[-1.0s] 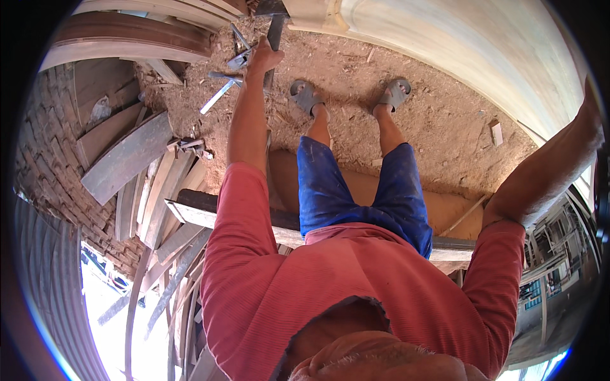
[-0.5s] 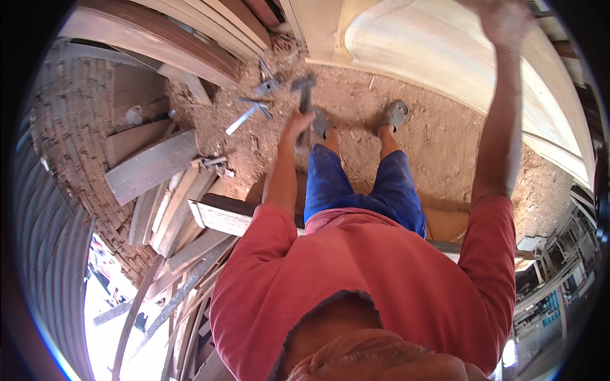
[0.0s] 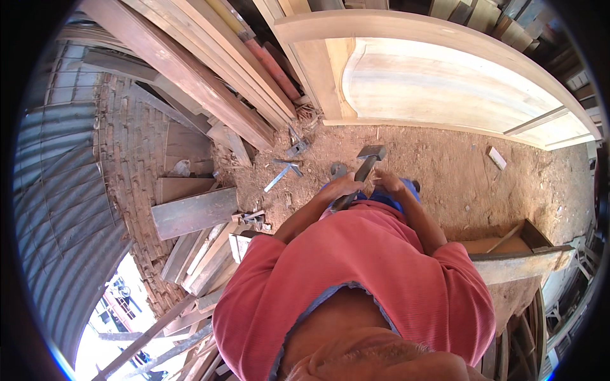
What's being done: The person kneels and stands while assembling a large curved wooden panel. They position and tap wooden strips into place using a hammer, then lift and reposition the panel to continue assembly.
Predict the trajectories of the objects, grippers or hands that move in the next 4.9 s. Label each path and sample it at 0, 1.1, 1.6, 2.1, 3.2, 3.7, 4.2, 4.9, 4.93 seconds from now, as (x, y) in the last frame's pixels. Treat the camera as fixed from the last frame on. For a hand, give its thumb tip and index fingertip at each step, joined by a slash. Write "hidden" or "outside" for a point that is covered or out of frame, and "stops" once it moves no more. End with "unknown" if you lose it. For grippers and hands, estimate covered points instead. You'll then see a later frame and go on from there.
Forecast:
dark-handled metal hammer: (363, 171) (486, 263) (456, 274) (455, 265) (464, 265) (473, 202) (342, 144) (282, 107) (283, 103)
left hand: (363, 186)/(361, 182) (374, 197)/(369, 201) (407, 185)/(400, 184) (405, 195)/(398, 196) (414, 198)/(408, 200) (421, 184)/(415, 185) (335, 133)/(334, 133) (288, 99)/(275, 95) (291, 95)/(278, 90)
right hand: (371, 173)/(371, 175) (497, 259)/(491, 259) (456, 269)/(454, 273) (455, 259)/(453, 263) (457, 258)/(457, 258) (471, 197)/(469, 201) (365, 134)/(362, 124) (407, 34)/(415, 18) (406, 33)/(415, 18)

